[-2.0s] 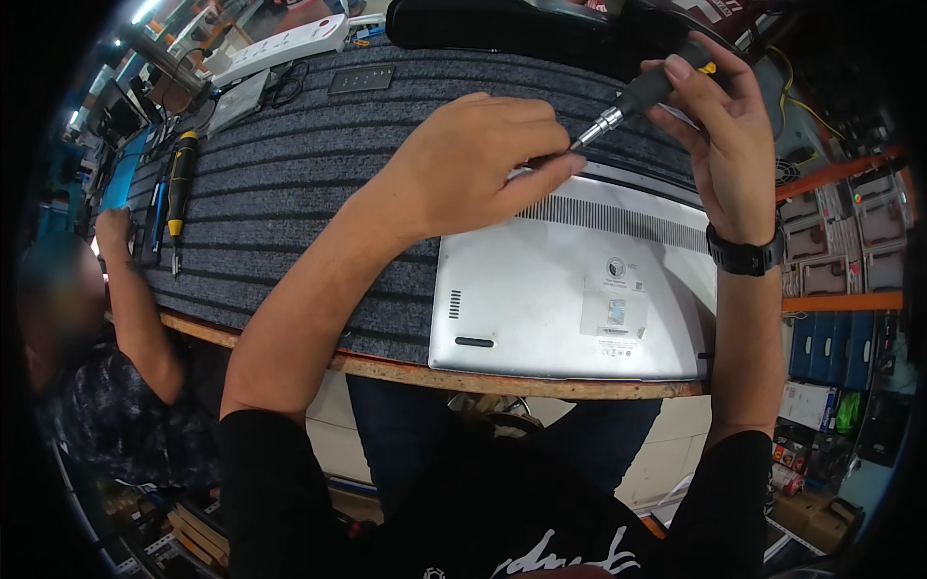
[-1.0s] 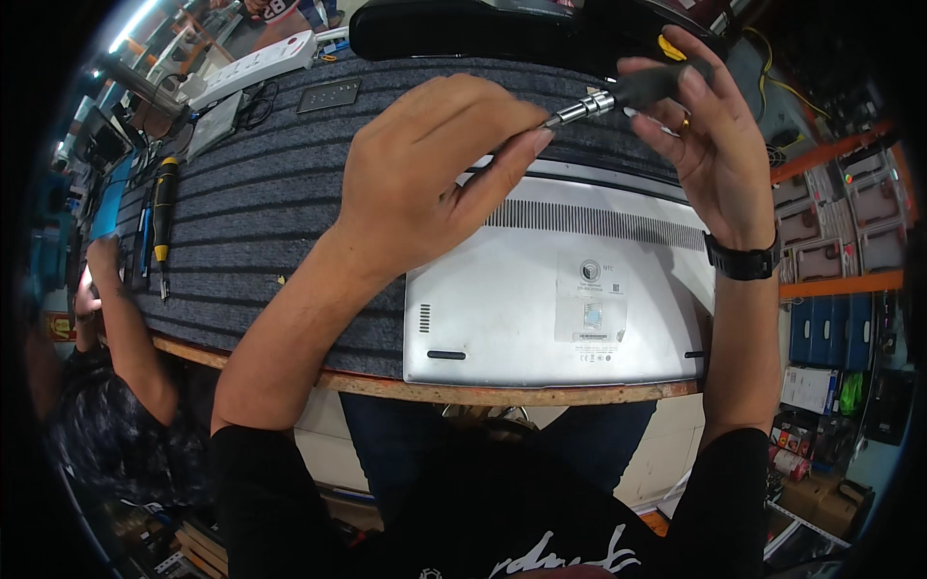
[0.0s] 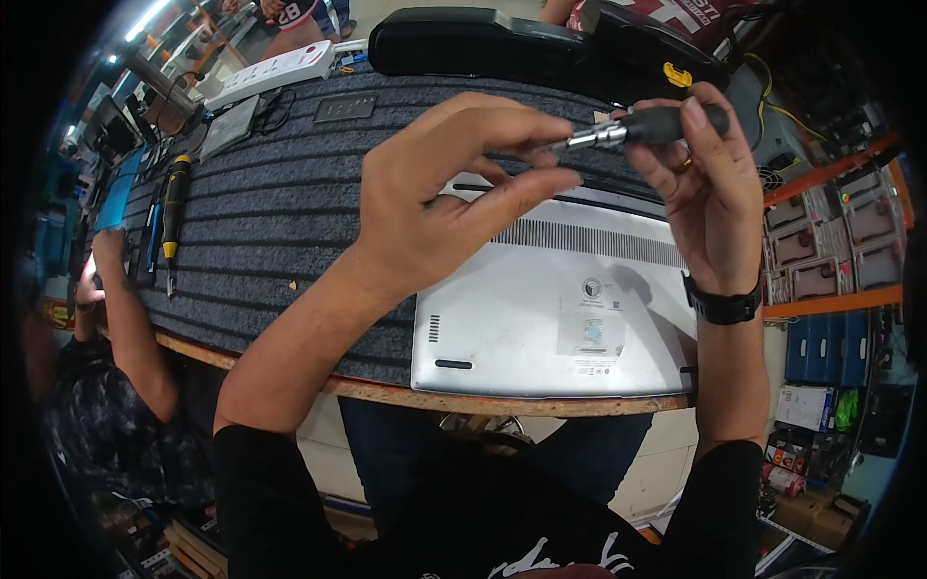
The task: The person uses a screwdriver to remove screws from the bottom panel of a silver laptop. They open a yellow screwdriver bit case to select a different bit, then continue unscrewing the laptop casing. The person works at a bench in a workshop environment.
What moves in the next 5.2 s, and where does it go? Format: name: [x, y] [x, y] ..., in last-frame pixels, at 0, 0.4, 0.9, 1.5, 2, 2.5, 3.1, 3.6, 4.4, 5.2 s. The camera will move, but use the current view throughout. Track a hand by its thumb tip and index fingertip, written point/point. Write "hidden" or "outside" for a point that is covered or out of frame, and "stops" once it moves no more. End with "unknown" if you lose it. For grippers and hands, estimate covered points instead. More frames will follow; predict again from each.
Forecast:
black-handled screwdriver: [650, 127] [709, 106] [667, 183] [669, 180] [668, 181] [675, 179] [677, 180] [678, 180] [664, 140] [630, 129]
small metal screwdriver bit: [556, 145] [549, 130] [524, 296] [511, 308] [505, 322] [498, 361] [496, 360] [495, 358] [469, 254] [521, 80]
left hand: [537, 162]/[549, 128] [514, 139]/[527, 114] [535, 270]/[545, 278] [538, 281]/[539, 291] [527, 300]/[527, 312] [515, 336]/[510, 348] [516, 332]/[508, 347] [515, 332]/[508, 344] [528, 193]/[542, 203] [467, 87]/[482, 91]
right hand: [706, 110]/[687, 86] [749, 105]/[724, 66] [708, 140]/[663, 66] [715, 140]/[670, 63] [717, 141]/[671, 63] [726, 139]/[674, 62] [728, 142]/[675, 59] [727, 141]/[677, 59] [730, 122]/[704, 78] [633, 138]/[663, 127]

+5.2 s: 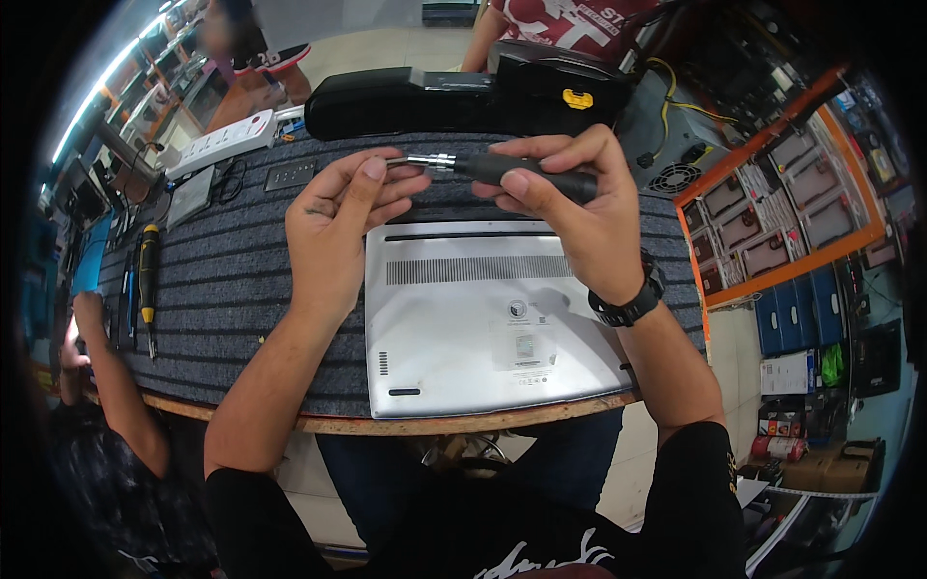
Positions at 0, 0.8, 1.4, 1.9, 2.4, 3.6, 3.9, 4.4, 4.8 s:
black-handled screwdriver: [504, 171] [520, 176] [523, 178] [523, 178] [523, 178] hidden hidden hidden hidden
black and yellow screwdriver bit case: [561, 80] [561, 80] [520, 68] [242, 369] [265, 344] [268, 361] stops
small metal screwdriver bit: [395, 161] [441, 186] [426, 204] hidden hidden hidden hidden hidden hidden
left hand: [376, 157]/[394, 154] [364, 145]/[361, 121] [322, 153]/[323, 121] [270, 418]/[202, 364] [166, 323]/[200, 308] [195, 331]/[193, 311] [189, 321]/[188, 295] unknown
right hand: [517, 175]/[547, 157] [538, 155]/[539, 125] [565, 102]/[543, 47] [276, 409]/[231, 389] [343, 390]/[303, 339] [351, 456]/[326, 447] stops

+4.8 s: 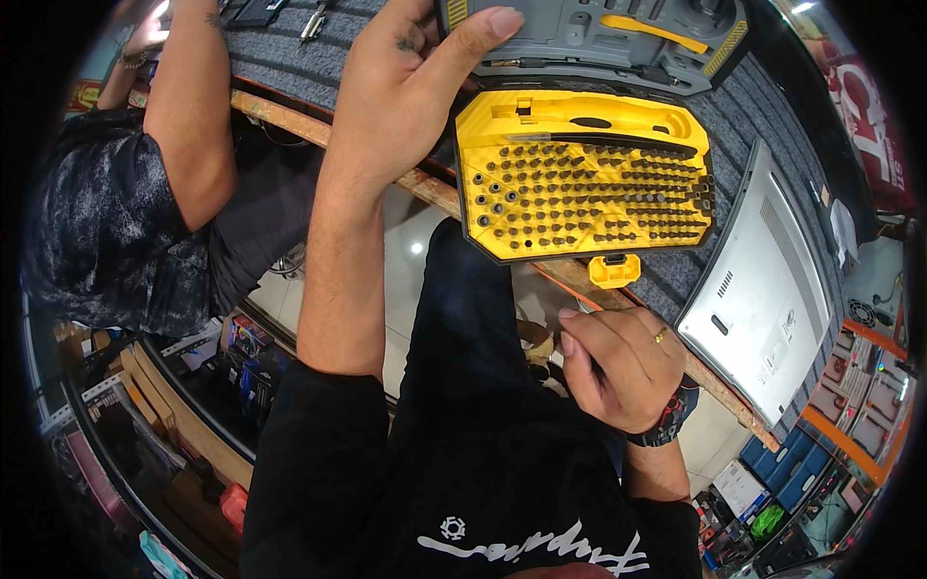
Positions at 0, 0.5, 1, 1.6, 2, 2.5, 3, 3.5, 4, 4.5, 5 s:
left hand: [513, 5]/outside [510, 10]/outside [510, 7]/outside [511, 13]/outside [504, 11]/outside [503, 11]/outside [507, 10]/outside [502, 12]/outside [510, 13]/outside [518, 14]/outside [533, 19]/outside

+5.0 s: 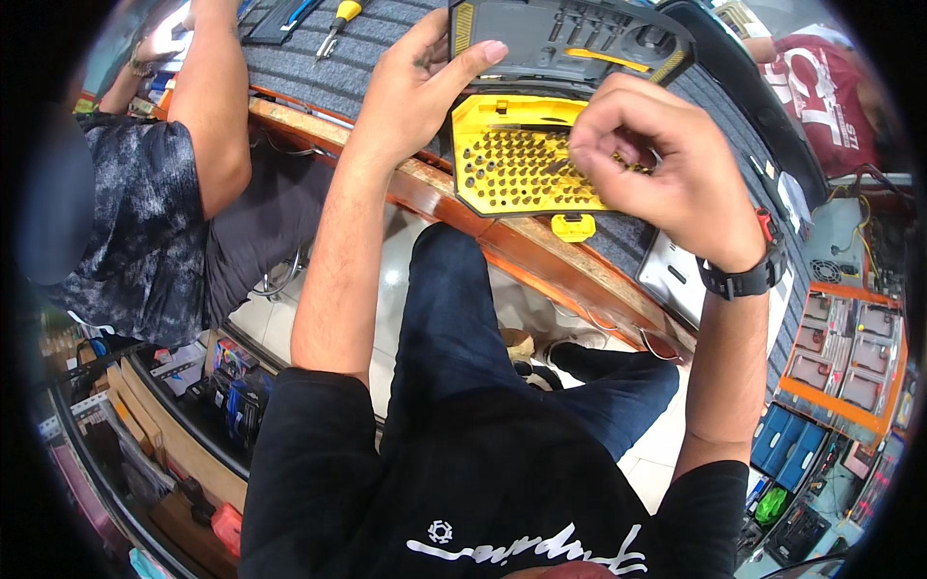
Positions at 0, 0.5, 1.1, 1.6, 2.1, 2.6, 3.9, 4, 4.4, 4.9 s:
black and yellow screwdriver bit case: [536, 142] [562, 146] stops
small metal screwdriver bit: [565, 165] [727, 287] [727, 352] [722, 355] [718, 350] [716, 348] [699, 330] [710, 339] hidden hidden
left hand: [504, 44]/[497, 27] [483, 178]/[519, 106] [694, 363]/[716, 341] [698, 364]/[715, 347] [694, 358]/[713, 342] [695, 355]/[713, 343] [675, 328]/[688, 312] [680, 333]/[694, 315] [666, 310]/[678, 279] [664, 220]/[673, 184]
right hand: [588, 161]/[593, 145] [740, 291]/[746, 276] [732, 354]/[750, 341] [726, 359]/[742, 346] [720, 356]/[736, 341] [720, 353]/[733, 337] [749, 361]/[764, 330] [722, 356]/[737, 331] [718, 332]/[721, 300] [761, 165]/[754, 151]

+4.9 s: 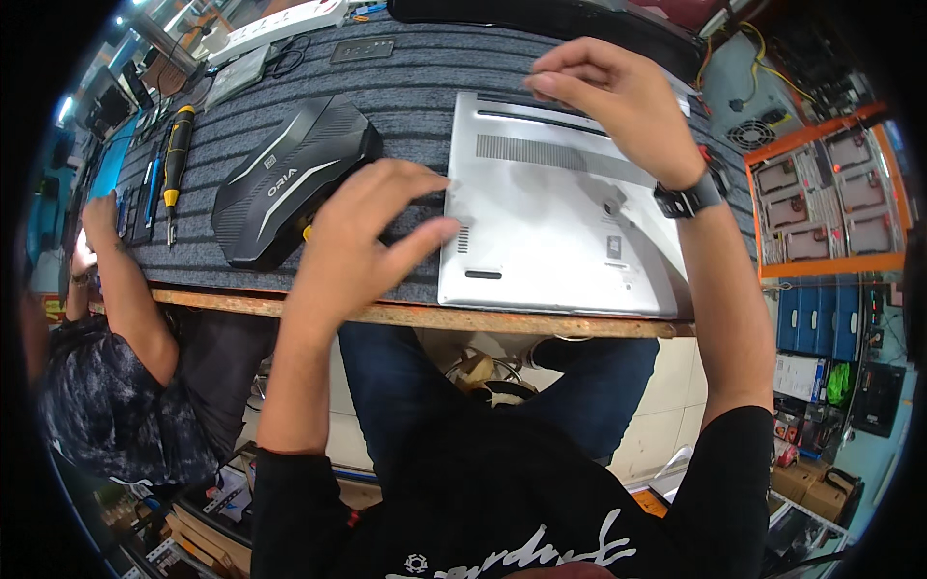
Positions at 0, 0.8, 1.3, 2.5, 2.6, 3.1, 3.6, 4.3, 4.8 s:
small metal screwdriver bit: hidden [469, 91] [468, 92] [467, 94] [466, 94] [506, 63] [376, 200] hidden hidden
left hand: [448, 226]/[437, 185] [470, 261]/[452, 197] unknown
right hand: [544, 82]/[538, 71] [472, 85]/[476, 77] [472, 88]/[477, 77] [474, 85]/[468, 78] [475, 86]/[469, 79] [513, 71]/[497, 61] [395, 201]/[380, 182] [301, 215]/[295, 209] [379, 162]/[367, 137]

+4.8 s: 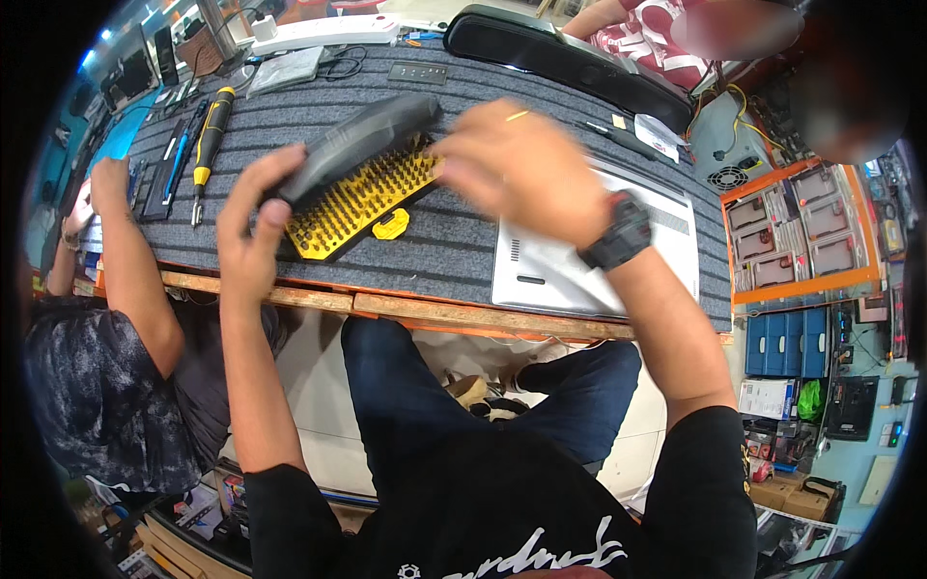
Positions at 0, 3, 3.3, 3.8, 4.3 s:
black-handled screwdriver: [630, 142] [765, 272] [789, 246] [554, 84] [544, 84]
black and yellow screwdriver bit case: [359, 177] [675, 83] stops
small metal screwdriver bit: hidden hidden [737, 213] [526, 126] [520, 126]
left hand: [294, 197]/[294, 159] [468, 63]/[471, 44] [502, 80]/[506, 68] [530, 119]/[527, 99] [519, 116]/[516, 100]
right hand: [452, 175]/[443, 151] [757, 276]/[748, 269] [808, 259]/[799, 231] [561, 56]/[559, 34] [549, 54]/[546, 28]

